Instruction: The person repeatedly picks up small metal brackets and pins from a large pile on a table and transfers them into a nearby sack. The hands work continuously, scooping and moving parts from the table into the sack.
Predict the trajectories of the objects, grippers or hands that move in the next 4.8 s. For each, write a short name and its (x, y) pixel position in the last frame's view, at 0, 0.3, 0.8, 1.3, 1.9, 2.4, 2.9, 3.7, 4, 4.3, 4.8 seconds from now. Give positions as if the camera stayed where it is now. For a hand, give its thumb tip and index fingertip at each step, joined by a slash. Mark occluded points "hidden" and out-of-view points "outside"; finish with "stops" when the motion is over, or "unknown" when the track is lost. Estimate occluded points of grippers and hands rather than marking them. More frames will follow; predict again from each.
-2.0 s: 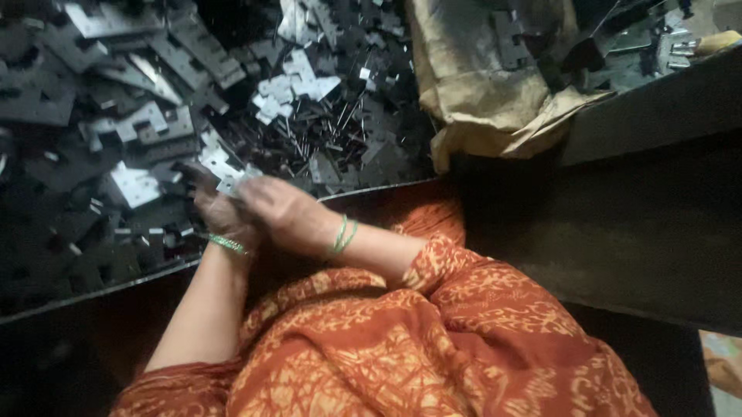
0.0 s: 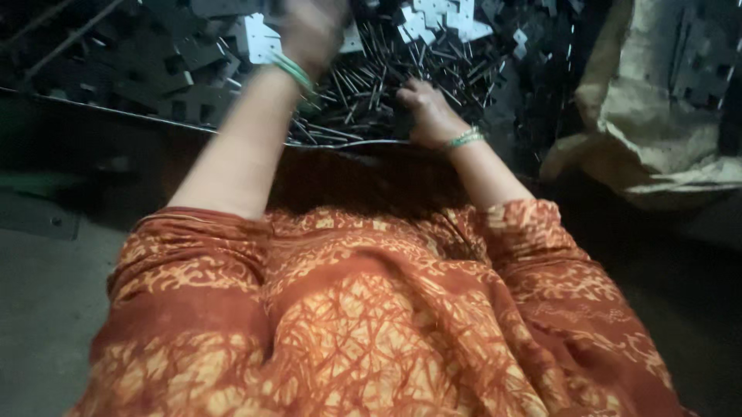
notched metal hinge plate: (345, 37) (391, 95) (331, 51) (407, 71) (539, 73) outside hidden hidden hidden hidden hidden
notched metal hinge plate: hidden (435, 100) (478, 69) (414, 77) (540, 77) outside hidden hidden hidden hidden hidden
notched metal hinge plate: hidden hidden hidden hidden (427, 97) (371, 54) (193, 27) (297, 31) (337, 32) outside (422, 65)
notched metal hinge plate: hidden hidden hidden hidden hidden hidden hidden hidden (505, 101) (535, 64) (428, 67)
left hand: (363, 35)/(366, 29) (371, 89)/(367, 88) (325, 18)/(345, 12) (394, 35)/(433, 60) (391, 117)/(414, 119) (350, 68)/(385, 55) (227, 50)/(230, 24) (409, 104)/(412, 95) (353, 37)/(356, 31) outside (364, 91)/(359, 88)
right hand: (417, 127)/(398, 95) (454, 83)/(465, 73) (475, 76)/(493, 38) (439, 108)/(418, 82) (554, 100)/(557, 66) (735, 47)/outside unknown

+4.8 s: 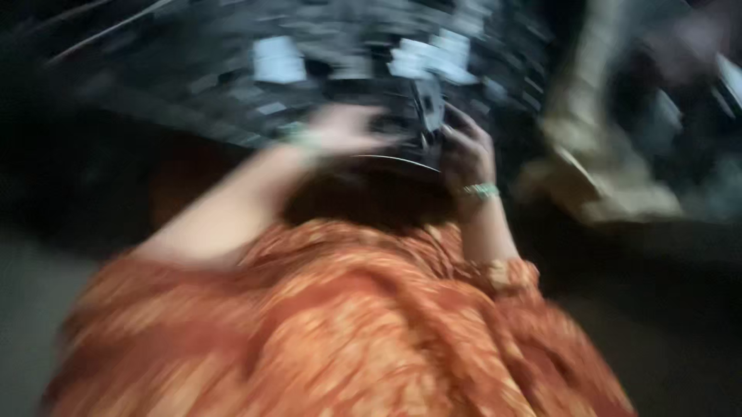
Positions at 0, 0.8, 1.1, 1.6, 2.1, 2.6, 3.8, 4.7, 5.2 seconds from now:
notched metal hinge plate: hidden (308, 56) (382, 93) (300, 29) (372, 117) (384, 132) hidden hidden hidden
notched metal hinge plate: hidden hidden hidden (479, 115) (467, 108) (388, 135) hidden hidden hidden
notched metal hinge plate: hidden hidden hidden hidden hidden hidden (370, 55) (408, 103) hidden
notched metal hinge plate: hidden hidden hidden hidden hidden hidden (454, 143) (412, 109) hidden
left hand: (370, 125)/(364, 121) (353, 74)/(352, 69) (357, 104)/(353, 96) (310, 41)/(306, 24) (385, 110)/(405, 103) (381, 95)/(395, 122) (362, 96)/(363, 89) (411, 70)/(424, 82) (335, 69)/(343, 53)
right hand: (445, 125)/(444, 99) (474, 159)/(477, 139) (493, 176)/(498, 149) (482, 125)/(490, 109) (480, 121)/(481, 98) (397, 145)/(391, 109) (465, 144)/(454, 135) (414, 124)/(416, 100) (570, 123)/(576, 107)

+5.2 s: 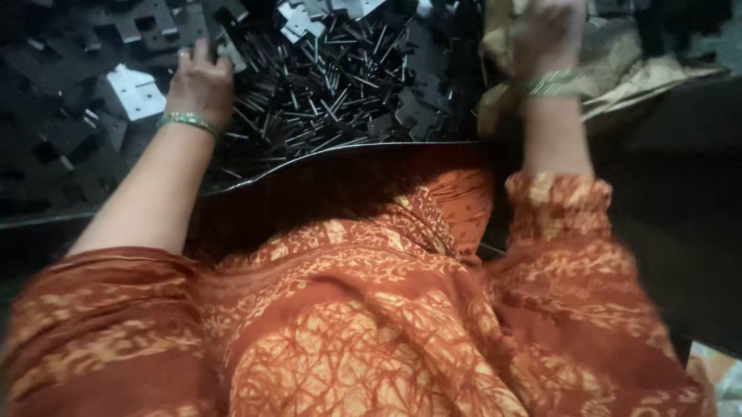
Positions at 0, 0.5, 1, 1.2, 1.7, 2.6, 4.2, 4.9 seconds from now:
notched metal hinge plate: hidden hidden (266, 87) (239, 112) (130, 72) outside hidden hidden
notched metal hinge plate: hidden hidden hidden hidden hidden (255, 129) (222, 75) hidden
left hand: (223, 87)/(223, 66) (239, 74)/(235, 50) (238, 103)/(243, 85) (195, 92)/(184, 78) (63, 11)/outside (244, 137)/(246, 114) (237, 50)/(244, 43) (125, 121)/(143, 100)
right hand: (503, 37)/(503, 16) (422, 115)/(410, 98) (393, 28)/(397, 3) (371, 63)/(342, 19) (379, 66)/(366, 21) outside (382, 46)/(387, 1) unknown

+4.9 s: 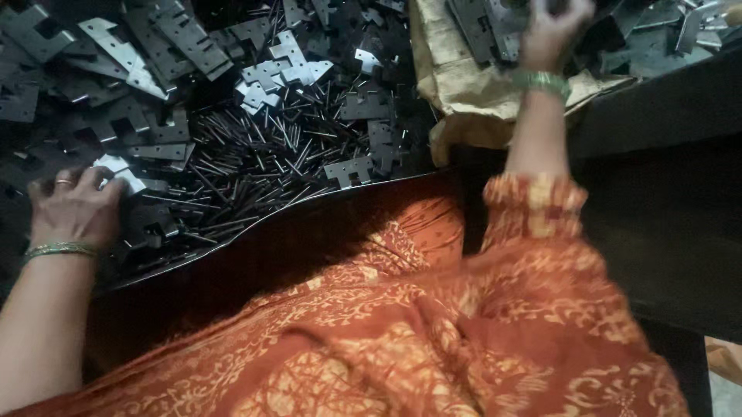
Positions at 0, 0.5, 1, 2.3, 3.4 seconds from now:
notched metal hinge plate: hidden (273, 171) (191, 131) (311, 120) hidden
notched metal hinge plate: hidden (393, 122) (354, 132) (318, 120) hidden
left hand: (105, 208)/(121, 185) (249, 168)/(251, 167) (166, 123)/(168, 98) (272, 163)/(236, 138) (171, 101)/(173, 81)

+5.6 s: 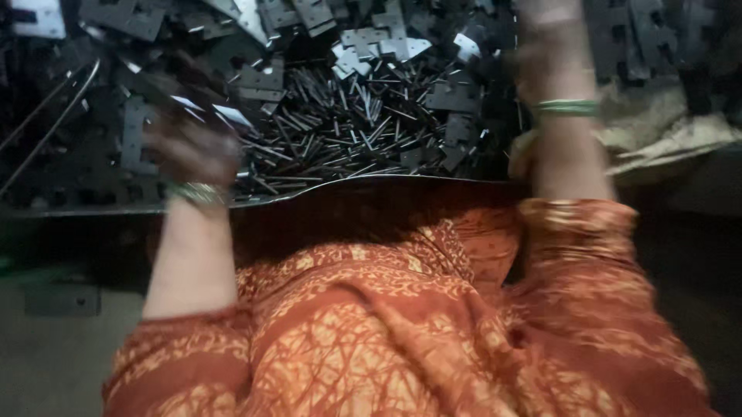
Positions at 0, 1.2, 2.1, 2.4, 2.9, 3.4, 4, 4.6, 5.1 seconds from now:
notched metal hinge plate: (180, 93) (274, 131) (358, 108) (404, 82) (390, 85) (448, 108) hidden hidden hidden
notched metal hinge plate: hidden (450, 73) (365, 113) (408, 84) (393, 86) (449, 111) hidden hidden hidden
notched metal hinge plate: hidden hidden hidden hidden hidden (289, 114) (193, 66) (347, 112) (289, 78)
notched metal hinge plate: hidden hidden hidden hidden hidden hidden hidden (471, 89) (492, 66)
left hand: (223, 107)/(219, 99) (278, 102)/(284, 94) (354, 86)/(364, 84) (261, 75)/(253, 63) (308, 101)/(312, 85) (292, 121)/(288, 105) (217, 102)/(200, 57) (338, 105)/(339, 100) (313, 74)/(315, 65)

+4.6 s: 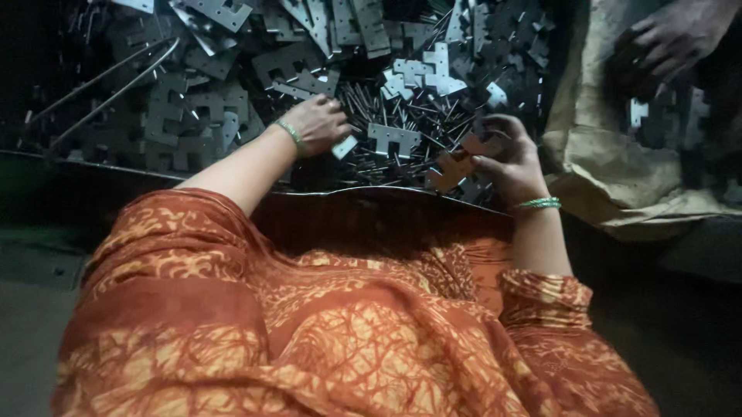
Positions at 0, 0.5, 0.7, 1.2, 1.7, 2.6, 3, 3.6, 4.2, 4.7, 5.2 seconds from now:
notched metal hinge plate: (343, 145) (294, 100) (354, 152) (415, 143) (512, 118) hidden hidden hidden hidden hidden hidden
notched metal hinge plate: (464, 160) (488, 141) (437, 126) (418, 145) (513, 121) hidden hidden hidden hidden hidden hidden
notched metal hinge plate: hidden hidden hidden hidden (336, 145) (324, 161) (356, 142) hidden hidden hidden hidden
notched metal hinge plate: hidden hidden hidden hidden hidden (447, 155) (361, 145) hidden hidden hidden hidden
notched metal hinge plate: hidden hidden hidden hidden hidden hidden hidden hidden (335, 157) (297, 152) (226, 101)
left hand: (335, 137)/(338, 131) (318, 103)/(322, 95) (362, 138)/(372, 138) (250, 168)/(256, 127) (333, 119)/(345, 109) (313, 165)/(317, 152) (344, 120)/(376, 126) (284, 100)/(278, 78) (330, 169)/(325, 156) (296, 136)/(291, 138) (229, 84)/(249, 84)
right hand: (473, 158)/(481, 124) (500, 130)/(498, 118) (431, 148)/(439, 115) (421, 160)/(416, 126) (496, 137)/(511, 105) (444, 158)/(451, 139) (385, 165)/(383, 133) (592, 142)/(599, 108) (457, 169)/(458, 156) (449, 117)/(442, 88) (424, 86)/(421, 90)

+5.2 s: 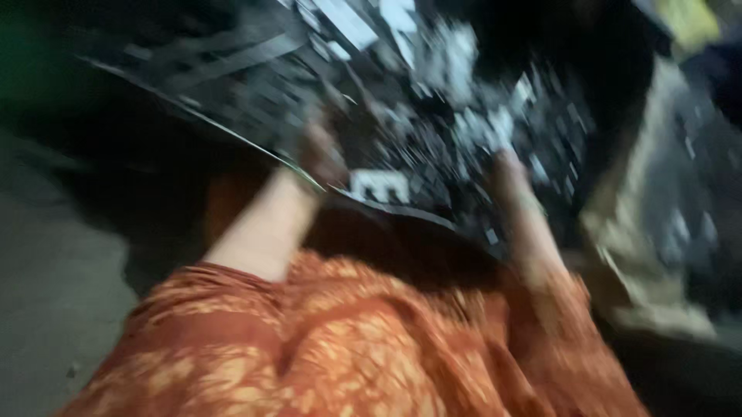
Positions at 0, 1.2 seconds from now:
notched metal hinge plate: (348, 116) (507, 226)
left hand: (356, 104)/(372, 108) (411, 172)/(423, 131)
right hand: (494, 150)/(488, 153) (495, 231)/(500, 209)

